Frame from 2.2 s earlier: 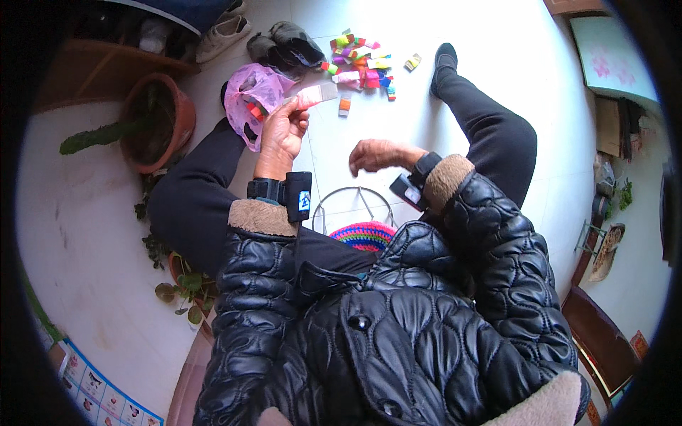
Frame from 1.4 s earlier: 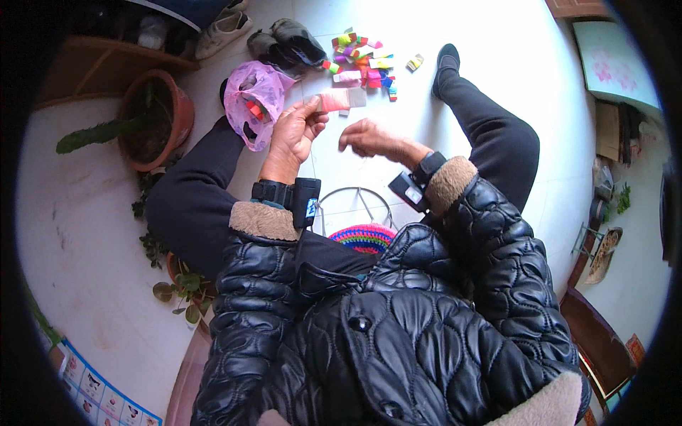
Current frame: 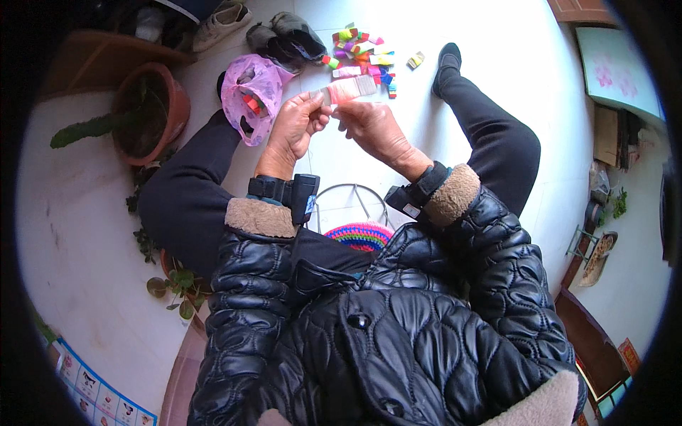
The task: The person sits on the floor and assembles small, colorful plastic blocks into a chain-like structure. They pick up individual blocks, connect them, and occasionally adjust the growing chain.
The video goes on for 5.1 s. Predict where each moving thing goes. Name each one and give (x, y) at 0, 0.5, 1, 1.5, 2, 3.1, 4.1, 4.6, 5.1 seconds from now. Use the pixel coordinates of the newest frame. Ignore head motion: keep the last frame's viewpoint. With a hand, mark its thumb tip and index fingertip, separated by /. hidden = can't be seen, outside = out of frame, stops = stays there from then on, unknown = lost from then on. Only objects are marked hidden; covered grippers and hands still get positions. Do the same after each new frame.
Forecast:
grey card of peach-pink thread: (347, 89) (366, 115) (369, 135) (358, 121) (347, 109) hidden hidden hidden hidden
small card of orange thread: (344, 99) (344, 99) (344, 99) (344, 99) (344, 99) (344, 99) (280, 119) (259, 109) hidden
left hand: (321, 94)/(326, 99) (342, 111)/(342, 120) (349, 126)/(346, 138) (344, 114)/(344, 130) (323, 106)/(325, 118) (327, 119)/(332, 117) (288, 144)/(287, 149) (261, 117)/(264, 116) (269, 117)/(264, 120)
right hand: (340, 113)/(341, 117) (358, 104)/(354, 109) (350, 111)/(354, 112) (347, 118)/(348, 110) (356, 100)/(358, 101) (360, 107)/(364, 110) (281, 116)/(287, 122) (318, 106)/(315, 105) (384, 78)/(397, 67)

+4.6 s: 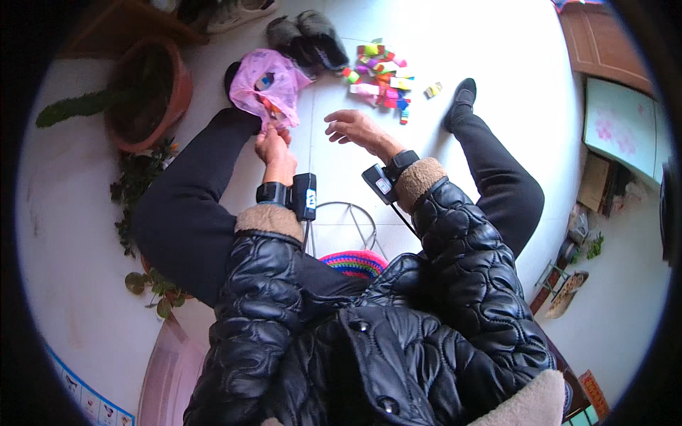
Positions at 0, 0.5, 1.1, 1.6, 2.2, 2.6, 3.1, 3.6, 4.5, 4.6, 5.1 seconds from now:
grey card of yellow thread: (401, 83) (401, 83) (401, 90) (415, 81) (335, 124) (266, 130) (272, 95) hidden hidden hidden hidden
card of hot pink thread: (391, 94) (391, 94) (398, 90) (403, 87) (355, 136) (298, 152) hidden hidden hidden hidden hidden
red-ended card of light blue thread: (404, 116) (404, 116) (404, 116) (404, 116) (404, 116) (404, 116) (404, 116) (401, 120) (344, 138) stops
left hand: (271, 122)/(275, 122) (282, 126)/(275, 126) (287, 130)/(279, 130) (309, 122)/(300, 119) (326, 128)/(327, 124) (261, 139)/(264, 135) (266, 121)/(267, 112) (336, 134)/(339, 129) (336, 122)/(341, 121) (330, 124)/(337, 124) (338, 129)/(345, 131)
right hand: (332, 124)/(327, 121) (393, 104)/(407, 95) (395, 104)/(403, 89) (407, 88)/(406, 83) (363, 133)/(349, 120) (307, 148)/(301, 144) (304, 122)/(297, 114) (400, 118)/(413, 119) (352, 139)/(349, 147) (355, 133)/(353, 142) (380, 102)/(389, 107)

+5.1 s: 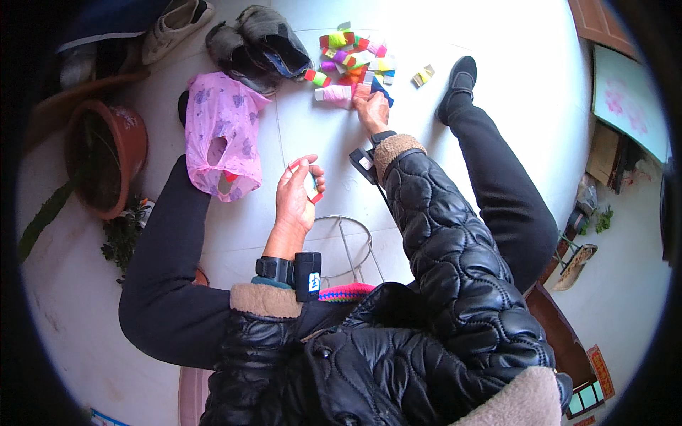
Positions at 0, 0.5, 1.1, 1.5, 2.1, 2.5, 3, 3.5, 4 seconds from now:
red-ended card of light blue thread: (309, 183) (307, 182) (306, 202) (312, 211) (319, 210) (322, 222) (294, 204) (297, 216) (301, 229)
red and grey card of salmon thread: (362, 89) (354, 109) (340, 187) (342, 190) (348, 188) (351, 154) (337, 138) (344, 131) (351, 117)
left hand: (304, 160)/(313, 158) (313, 151)/(316, 147) (331, 178)/(327, 176) (334, 182)/(330, 182) (339, 187)/(335, 185) (329, 174)/(329, 166) (324, 169)/(314, 161) (328, 184)/(340, 172) (285, 170)/(316, 154)
right hand: (358, 97)/(370, 100) (353, 126)/(353, 129) (368, 181)/(365, 166) (361, 200)/(361, 200) (372, 192)/(368, 186) (363, 184)/(352, 179) (351, 178)/(339, 172) (369, 163)/(354, 152) (360, 167)/(346, 146)

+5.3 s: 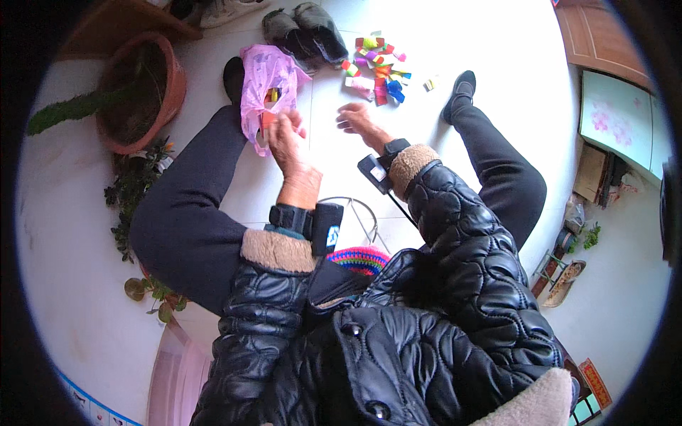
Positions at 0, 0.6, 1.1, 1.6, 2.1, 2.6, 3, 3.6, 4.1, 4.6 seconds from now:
red-edged card of pale pink thread: (359, 83) (363, 82) (339, 140) (338, 137) (343, 128) (380, 162) (380, 145) (389, 150) (375, 134) (367, 141)
grey card of pink thread: hidden hidden (363, 107) (357, 114) (369, 98) (404, 130) (398, 140) (399, 156) (395, 134) (413, 139)
left hand: (281, 114)/(290, 111) (326, 122)/(329, 117) (331, 119)/(336, 119) (324, 122)/(334, 123) (315, 100)/(344, 106) (388, 130)/(388, 125) (391, 143)/(385, 137) (395, 158)/(391, 145) (386, 135)/(382, 130) (348, 102)/(375, 106)
right hand: (338, 112)/(336, 112) (363, 90)/(365, 85) (343, 129)/(341, 137) (357, 119)/(366, 114) (371, 102)/(366, 98) (406, 137)/(397, 127) (421, 123)/(408, 113) (414, 126)/(408, 129) (420, 129)/(411, 126) (432, 121)/(414, 115)

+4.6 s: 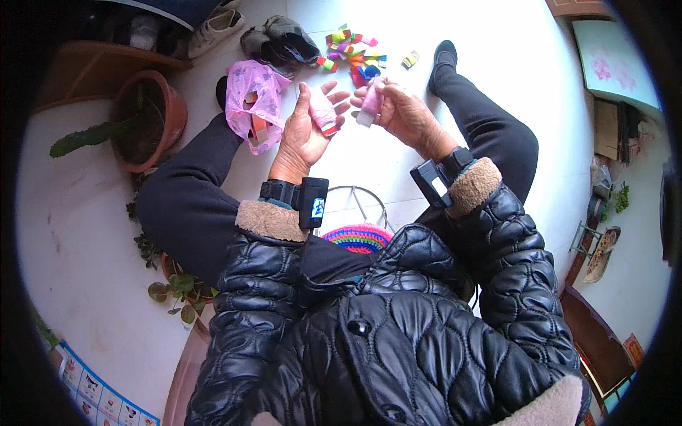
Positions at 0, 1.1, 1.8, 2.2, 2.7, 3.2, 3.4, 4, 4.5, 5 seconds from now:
pink plastic bag: (255, 103) (255, 103) (255, 103) (255, 103) (255, 103) (257, 101) (258, 97) (258, 93) (288, 97) (260, 95)
red-edged card of pale pink thread: (323, 113) (340, 115) (347, 113) (346, 110) (335, 112) (281, 152) (274, 148) hidden hidden hidden
grey card of pink thread: (371, 103) (379, 120) (379, 114) (378, 117) (353, 120) (292, 155) (283, 149) hidden hidden hidden
left hand: (301, 85)/(334, 85) (328, 96)/(347, 93) (346, 103)/(350, 97) (340, 100)/(348, 93) (335, 101)/(331, 89) (243, 134)/(233, 133) (247, 132)/(244, 128) (233, 108)/(237, 105) (243, 85)/(247, 86) (222, 95)/(227, 94)
right hand: (381, 80)/(367, 82) (356, 94)/(357, 98) (369, 85)/(371, 84) (365, 90)/(370, 86) (344, 94)/(339, 87) (279, 142)/(276, 140) (272, 137)/(267, 136) (275, 126)/(277, 103) (304, 93)/(302, 97) (281, 105)/(281, 104)

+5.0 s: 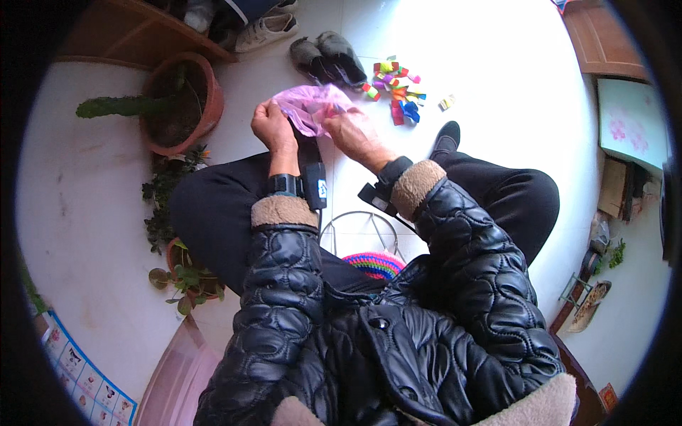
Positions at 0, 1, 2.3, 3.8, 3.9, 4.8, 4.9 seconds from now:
red-ended card of lime green thread: (371, 92) (370, 90) (343, 126) hidden hidden hidden hidden
red card of pink thread: (397, 112) (397, 112) hidden (310, 132) (309, 132) hidden hidden
blue card of blue thread: (410, 110) (410, 110) hidden (346, 129) (346, 127) hidden hidden
left hand: (274, 99)/(278, 99) (285, 91)/(279, 82) (349, 101)/(352, 101) (310, 123)/(311, 118) (306, 123)/(307, 118) (321, 115)/(320, 106) (337, 115)/(343, 108)
right hand: (332, 124)/(330, 123) (359, 95)/(360, 95) (384, 100)/(379, 101) (348, 118)/(346, 123) (348, 113)/(345, 117) (375, 98)/(366, 94) (398, 97)/(397, 89)

